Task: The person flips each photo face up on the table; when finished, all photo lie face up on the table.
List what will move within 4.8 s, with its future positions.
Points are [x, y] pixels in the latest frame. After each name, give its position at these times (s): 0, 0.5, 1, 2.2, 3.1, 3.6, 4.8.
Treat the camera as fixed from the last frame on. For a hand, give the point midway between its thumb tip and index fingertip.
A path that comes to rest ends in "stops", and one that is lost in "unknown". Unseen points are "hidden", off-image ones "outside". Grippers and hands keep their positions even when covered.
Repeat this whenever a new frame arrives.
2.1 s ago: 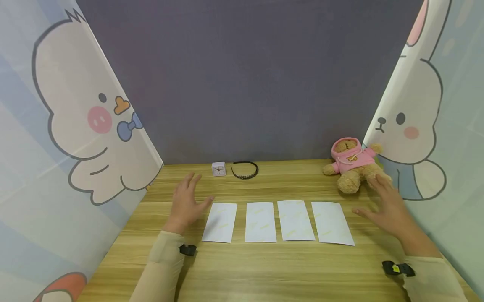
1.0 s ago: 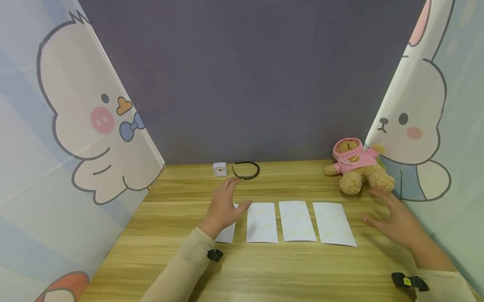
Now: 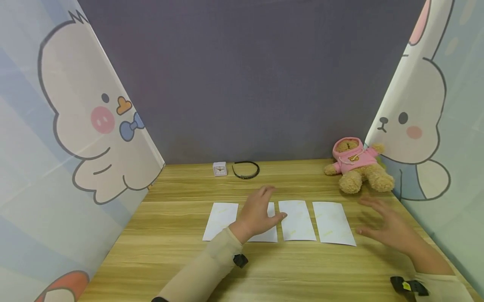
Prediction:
left hand: [283, 205] [299, 213] [309, 217] [327, 232] [333, 244] [333, 252] [332, 248]
right hand: [362, 219] [359, 223] [356, 228] [350, 240] [348, 242] stops

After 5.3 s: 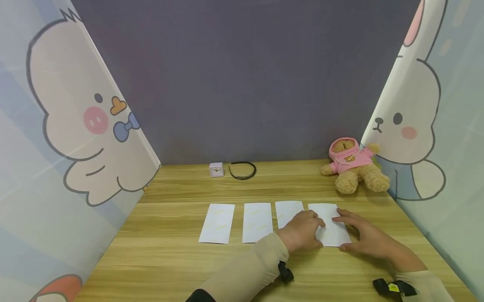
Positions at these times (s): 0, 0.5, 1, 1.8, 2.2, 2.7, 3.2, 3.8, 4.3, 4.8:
photo with fiery orange scene: [329, 225] [330, 226] [329, 223] [329, 220] [330, 219] [330, 216] [335, 214] [342, 209] [342, 206] [339, 197]
left hand: [328, 243] [327, 243] [328, 244] [327, 236] [328, 234] [330, 228] [330, 220] [329, 213] stops
right hand: [340, 240] [340, 240] [342, 244] [344, 242] [347, 238] [350, 232] [352, 224] [358, 216] [363, 210] [360, 194]

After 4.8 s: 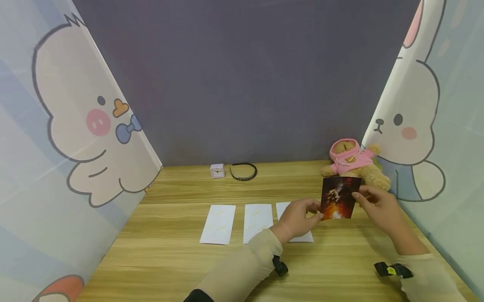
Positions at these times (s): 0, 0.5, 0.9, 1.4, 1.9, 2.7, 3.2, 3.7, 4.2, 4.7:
photo with fiery orange scene: [340, 198] [340, 199] [339, 197] [341, 201] [341, 209] [330, 221] [329, 223] [331, 219] [333, 209] [330, 203]
left hand: [327, 214] [327, 217] [324, 214] [323, 213] [322, 211] stops
right hand: [361, 195] [360, 197] [360, 201] [366, 199] [364, 199] [356, 205] [350, 213] [354, 212] stops

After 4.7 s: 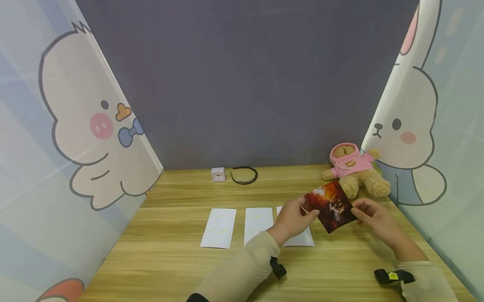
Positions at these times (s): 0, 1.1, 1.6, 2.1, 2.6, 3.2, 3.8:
photo with fiery orange scene: [330, 206] [332, 197] [331, 202] [329, 209] [329, 217] [329, 221] [330, 224]
left hand: [320, 214] [320, 214] [320, 210] [320, 217] [322, 229] [324, 240] [322, 246]
right hand: [357, 213] [354, 215] [352, 214] [349, 215] [348, 221] [350, 227] [348, 233]

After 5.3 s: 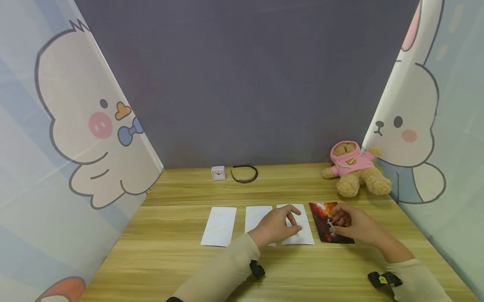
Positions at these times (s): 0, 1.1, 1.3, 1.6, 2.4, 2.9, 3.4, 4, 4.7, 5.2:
left hand: [304, 226] [290, 235] [290, 236] [290, 239] [291, 243] [291, 246] [290, 247] [290, 248] [292, 241] [292, 237]
right hand: [335, 226] [309, 235] [308, 238] [306, 241] [306, 245] [305, 246] [305, 246] [306, 245] [306, 242] [307, 241]

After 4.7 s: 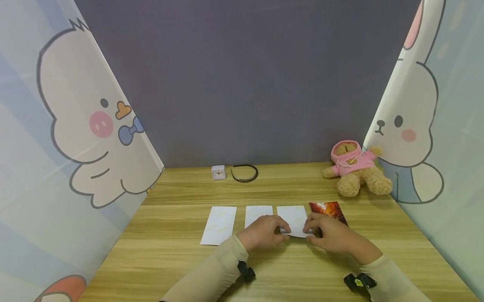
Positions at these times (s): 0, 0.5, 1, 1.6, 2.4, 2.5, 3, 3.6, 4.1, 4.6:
left hand: [291, 240] [292, 236] [292, 232] [293, 221] [289, 211] [288, 211] [285, 216] [279, 228] [277, 233] [276, 234]
right hand: [306, 242] [307, 241] [308, 236] [310, 228] [311, 225] [312, 226] [313, 224] [311, 224] [308, 227] [307, 228]

